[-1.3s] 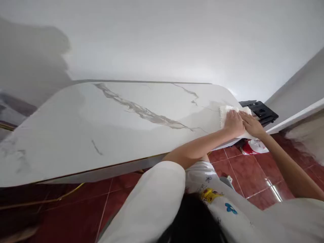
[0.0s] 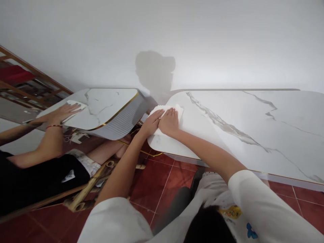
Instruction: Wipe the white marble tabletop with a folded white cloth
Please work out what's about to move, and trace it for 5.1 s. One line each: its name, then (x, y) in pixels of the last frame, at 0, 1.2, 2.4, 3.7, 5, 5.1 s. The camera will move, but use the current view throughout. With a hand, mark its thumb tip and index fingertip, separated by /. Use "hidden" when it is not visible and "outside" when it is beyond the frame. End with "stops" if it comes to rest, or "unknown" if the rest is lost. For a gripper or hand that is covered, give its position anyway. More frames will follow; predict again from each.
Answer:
folded white cloth: (165, 117) (191, 93) (177, 131) (196, 97) (206, 120) (204, 125)
left hand: (160, 119)/(167, 112) (189, 93)/(193, 89) (174, 131)/(178, 120) (194, 96)/(196, 92) (203, 122)/(205, 112) (201, 128)/(204, 116)
right hand: (162, 118)/(169, 109) (192, 92)/(195, 87) (177, 131)/(181, 120) (197, 95)/(198, 91) (208, 122)/(207, 112) (205, 128)/(205, 118)

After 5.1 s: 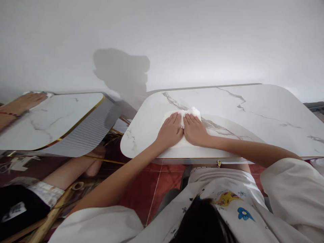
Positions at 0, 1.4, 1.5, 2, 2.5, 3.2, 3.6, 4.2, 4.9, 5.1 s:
folded white cloth: (183, 124) (194, 97) (194, 96) (194, 92) (195, 111) (219, 125) (213, 99) (223, 89) (229, 111) (229, 125)
left hand: (180, 128)/(182, 115) (194, 98)/(194, 92) (193, 95)/(194, 89) (192, 93)/(194, 87) (194, 112)/(195, 103) (219, 126)/(218, 115) (213, 99)/(214, 94) (223, 89)/(224, 85) (231, 111)/(229, 102) (231, 126)/(230, 114)
right hand: (184, 127)/(183, 117) (196, 97)/(195, 92) (196, 94)/(195, 90) (195, 92)/(195, 87) (198, 111)/(197, 103) (224, 125)/(219, 115) (216, 98)/(213, 93) (226, 88)/(223, 84) (233, 111)/(230, 102) (235, 125)/(230, 114)

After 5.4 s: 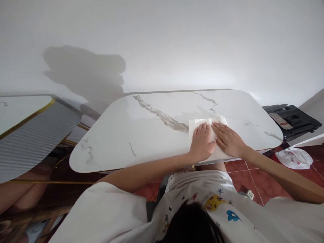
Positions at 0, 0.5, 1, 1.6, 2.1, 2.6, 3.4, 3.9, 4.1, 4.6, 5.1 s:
folded white cloth: (210, 138) (214, 116) (201, 99) (211, 94) (217, 111) (221, 134) (225, 107) (223, 97) (227, 96) (235, 112) (248, 135)
left hand: (213, 140)/(210, 125) (215, 114)/(214, 108) (200, 94)/(203, 95) (212, 92)/(211, 91) (218, 109)/(218, 102) (222, 135)/(222, 122) (227, 103)/(224, 97) (226, 94)/(223, 89) (230, 95)/(227, 90) (238, 110)/(235, 102) (253, 136)/(248, 123)
right hand: (216, 138)/(210, 126) (217, 115)/(213, 108) (205, 98)/(203, 92) (214, 94)/(214, 89) (220, 110)/(219, 103) (225, 135)/(220, 122) (229, 105)/(225, 98) (226, 95)/(224, 90) (231, 96)/(229, 91) (239, 111)/(236, 103) (255, 136)/(248, 123)

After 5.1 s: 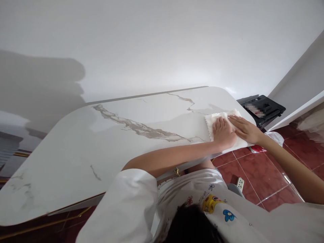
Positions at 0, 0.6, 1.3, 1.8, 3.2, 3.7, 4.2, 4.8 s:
folded white cloth: (227, 130) (219, 105) (214, 93) (230, 108) (205, 97) (199, 91) (202, 103) (205, 136)
left hand: (231, 131)/(225, 119) (222, 102)/(217, 97) (219, 90)/(214, 88) (235, 105)/(229, 100) (208, 95)/(208, 95) (199, 90)/(199, 89) (204, 104)/(203, 103) (207, 140)/(205, 131)
right hand: (233, 130)/(226, 118) (223, 101)/(219, 98) (218, 90)/(214, 88) (234, 104)/(230, 99) (213, 95)/(211, 95) (203, 89)/(200, 89) (206, 101)/(203, 102) (208, 134)/(202, 128)

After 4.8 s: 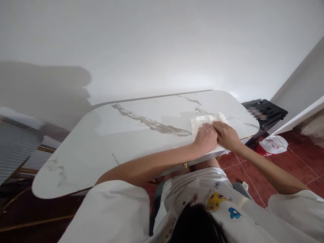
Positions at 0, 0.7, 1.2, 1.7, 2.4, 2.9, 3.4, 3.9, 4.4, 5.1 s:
folded white cloth: (211, 132) (184, 101) (181, 95) (186, 121) (179, 135) (168, 104) (165, 104) (169, 143) (160, 133) (138, 103)
left hand: (213, 135)/(211, 128) (185, 101)/(186, 102) (182, 96)/(183, 96) (187, 125)/(186, 118) (179, 136)/(180, 126) (165, 105)/(169, 101) (164, 105)/(167, 106) (168, 149)/(169, 135) (158, 139)/(161, 128) (136, 105)/(141, 101)
right hand: (214, 130)/(209, 125) (188, 99)/(186, 101) (185, 95)/(183, 97) (190, 122)/(186, 118) (183, 132)/(179, 126) (170, 104)/(170, 104) (169, 104)/(168, 105) (174, 145)/(169, 135) (162, 136)/(159, 128) (138, 104)/(140, 101)

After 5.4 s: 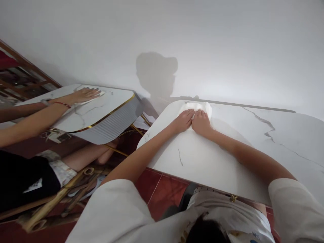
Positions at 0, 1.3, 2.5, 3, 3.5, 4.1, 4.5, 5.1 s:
folded white cloth: (195, 115) (180, 103) (157, 141) (188, 133) (194, 105) (207, 110) (197, 127) (190, 154)
left hand: (193, 119)/(196, 113) (178, 103)/(184, 101) (152, 146)/(161, 134) (184, 137)/(190, 127) (193, 106)/(196, 103) (205, 111)/(211, 106) (192, 130)/(199, 122) (187, 157)/(191, 143)
right hand: (195, 119)/(196, 111) (180, 104)/(183, 99) (155, 146)/(159, 133) (187, 139)/(188, 128) (196, 107)/(195, 102) (208, 112)/(210, 105) (195, 131)/(198, 121) (189, 163)/(192, 146)

